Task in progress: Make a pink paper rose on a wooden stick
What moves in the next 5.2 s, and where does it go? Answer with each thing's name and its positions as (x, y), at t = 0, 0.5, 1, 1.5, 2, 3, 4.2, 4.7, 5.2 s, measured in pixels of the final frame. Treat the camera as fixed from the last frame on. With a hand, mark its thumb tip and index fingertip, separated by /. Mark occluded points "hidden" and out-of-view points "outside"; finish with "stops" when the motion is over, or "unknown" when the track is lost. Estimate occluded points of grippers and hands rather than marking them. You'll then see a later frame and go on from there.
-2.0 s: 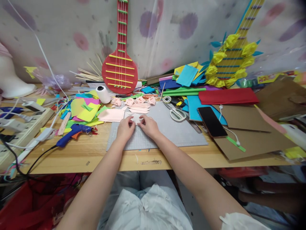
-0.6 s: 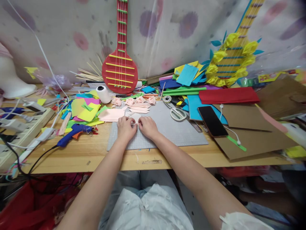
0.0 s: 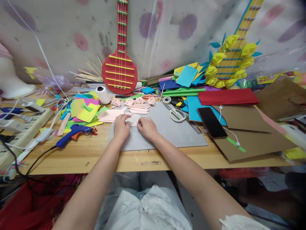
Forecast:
left hand: (125, 124)/(131, 117) (123, 120)/(129, 115) (129, 122)/(132, 116) (129, 124)/(133, 115) (131, 124)/(133, 120) (131, 122)/(129, 115) (131, 123)/(132, 122) (136, 123)/(133, 123) (130, 123)/(133, 123)
right hand: (138, 124)/(139, 123) (142, 123)/(139, 122) (144, 123)/(140, 119) (141, 121)/(137, 119) (144, 123)/(142, 120) (143, 121)/(144, 118) (142, 122)/(142, 120) (138, 122)/(142, 120) (146, 121)/(143, 119)

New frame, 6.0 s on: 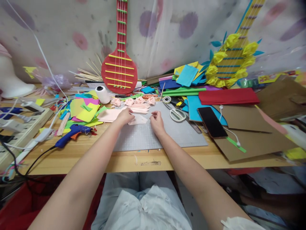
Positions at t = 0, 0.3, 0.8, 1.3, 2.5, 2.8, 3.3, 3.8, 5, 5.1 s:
pale pink paper piece: (138, 119) (139, 124) (140, 127) (141, 129) (138, 118) (135, 122) (141, 122) (138, 122) stops
left hand: (133, 117)/(132, 113) (134, 120)/(136, 115) (142, 124)/(141, 115) (142, 124)/(144, 120) (132, 117)/(133, 116) (127, 120)/(127, 118) (135, 127)/(137, 126) (129, 125)/(133, 117) (133, 123)/(131, 118) (132, 123)/(130, 118)
right hand: (152, 117)/(152, 113) (152, 117)/(153, 114) (152, 117)/(153, 114) (153, 117)/(154, 114) (152, 119)/(151, 113) (150, 122)/(147, 112) (147, 125)/(143, 112) (144, 125)/(141, 115) (144, 122)/(143, 116) (144, 122)/(143, 116)

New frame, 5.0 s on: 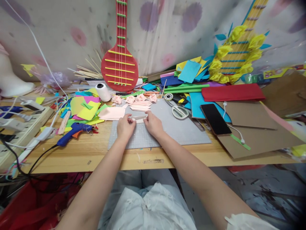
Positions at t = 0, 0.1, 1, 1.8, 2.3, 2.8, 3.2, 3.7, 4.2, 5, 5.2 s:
left hand: (134, 121)/(132, 115) (134, 121)/(132, 115) (138, 121)/(137, 121) (128, 121)/(132, 116) (137, 118)/(136, 115) (137, 119)/(137, 118) (140, 117)/(136, 116) (136, 120)/(138, 119) (135, 119)/(138, 118) (136, 122)/(135, 119) (138, 121)/(136, 121)

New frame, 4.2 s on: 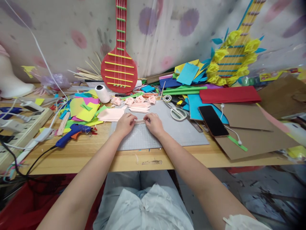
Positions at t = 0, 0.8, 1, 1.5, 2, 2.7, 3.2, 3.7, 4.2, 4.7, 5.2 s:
pale pink paper piece: (139, 121) (138, 122) (139, 121) (141, 118) (140, 117) (139, 119) (138, 119) (137, 119) (136, 119) (137, 118) (133, 118)
left hand: (134, 121)/(137, 119) (136, 123)/(134, 121) (138, 122)/(135, 122) (142, 116)/(140, 117) (141, 117)/(140, 118) (140, 115)/(139, 116) (133, 112)/(134, 114) (138, 116)/(138, 115) (133, 115)/(132, 114) (131, 114)/(129, 114) (137, 117)/(134, 113)
right hand: (147, 120)/(144, 121) (144, 122)/(142, 118) (144, 123)/(141, 120) (140, 122)/(144, 118) (141, 121)/(145, 118) (141, 121)/(143, 118) (141, 122)/(144, 119) (139, 122)/(140, 120) (142, 120)/(142, 122) (143, 118)/(148, 123) (140, 119)/(141, 122)

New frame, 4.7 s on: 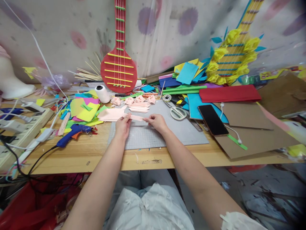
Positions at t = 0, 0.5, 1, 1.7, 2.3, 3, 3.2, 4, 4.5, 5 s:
left hand: (131, 114)/(129, 114) (137, 117)/(134, 113) (133, 114)/(126, 113) (128, 113)/(122, 112) (135, 115)/(128, 112) (141, 119)/(133, 112) (140, 118)/(131, 113) (137, 118)/(128, 114) (137, 118)/(128, 113) (127, 113)/(118, 112)
right hand: (143, 117)/(148, 123) (140, 118)/(140, 122) (142, 119)/(143, 122) (145, 119)/(145, 121) (145, 119)/(146, 119) (141, 120)/(141, 121) (142, 120)/(142, 121) (146, 118)/(146, 116) (142, 121)/(143, 122) (144, 119)/(145, 121)

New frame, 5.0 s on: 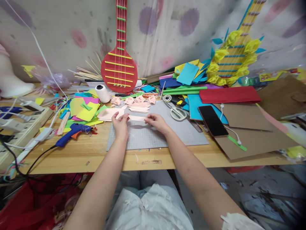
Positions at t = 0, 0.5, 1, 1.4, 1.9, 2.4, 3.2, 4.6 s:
pale pink paper piece: (137, 118) (138, 119) (140, 115) (141, 112) (159, 109) (156, 111) (154, 112) (140, 120)
folded pink paper strip: hidden hidden hidden hidden hidden hidden (136, 100) (137, 123)
left hand: (128, 113)/(119, 112) (140, 119)/(131, 111) (134, 115)/(129, 110) (137, 115)/(133, 114) (138, 106)/(138, 105) (136, 104)/(136, 104) (137, 103)/(136, 102) (141, 116)/(140, 115)
right hand: (145, 119)/(146, 121) (142, 122)/(144, 118) (149, 117)/(152, 115) (147, 113)/(148, 111) (159, 109)/(161, 110) (158, 110)/(160, 113) (156, 110)/(159, 113) (142, 117)/(143, 120)

